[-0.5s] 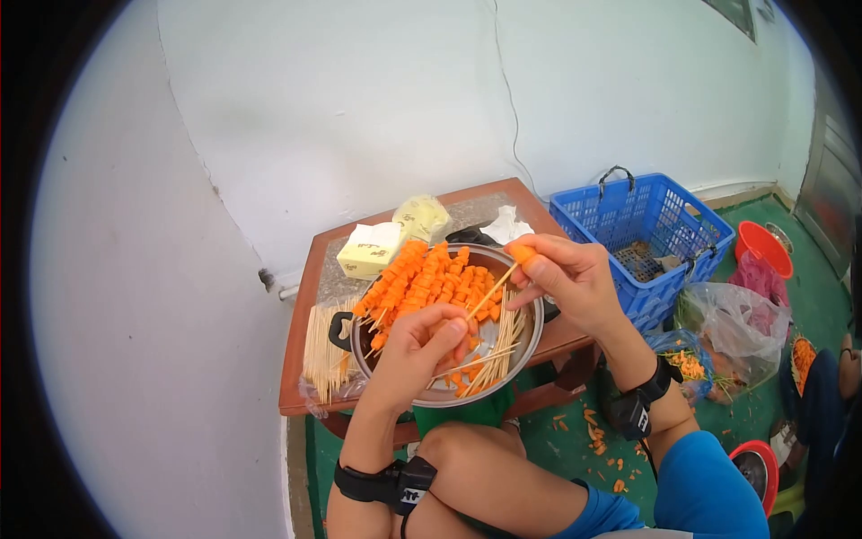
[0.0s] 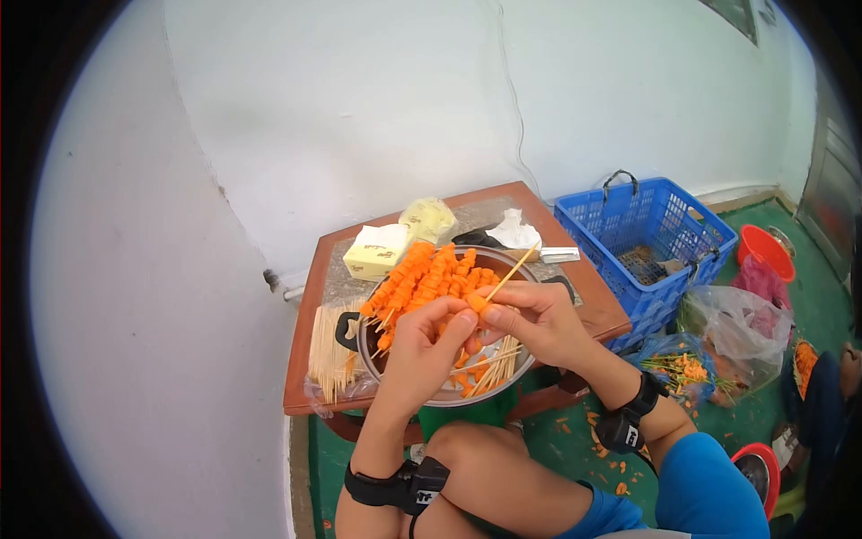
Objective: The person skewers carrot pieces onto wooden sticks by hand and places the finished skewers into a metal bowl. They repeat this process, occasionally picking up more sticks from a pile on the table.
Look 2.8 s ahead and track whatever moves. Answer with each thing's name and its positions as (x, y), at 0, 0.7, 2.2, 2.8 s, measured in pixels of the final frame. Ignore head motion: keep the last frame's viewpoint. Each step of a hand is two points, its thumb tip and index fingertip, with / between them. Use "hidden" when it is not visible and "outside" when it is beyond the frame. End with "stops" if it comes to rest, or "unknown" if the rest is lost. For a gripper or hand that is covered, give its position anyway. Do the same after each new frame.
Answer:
wooden skewer with carrot pieces: (471, 311) (478, 299) (454, 298) (403, 271)
orange carrot piece: (477, 303) (492, 290) (460, 290) (405, 259)
left hand: (470, 312)/(479, 321) (467, 317)/(467, 298) (458, 310)/(456, 299) (403, 291)/(408, 273)
right hand: (492, 311)/(475, 295) (493, 312)/(480, 269) (468, 299)/(461, 286) (483, 350)/(490, 337)

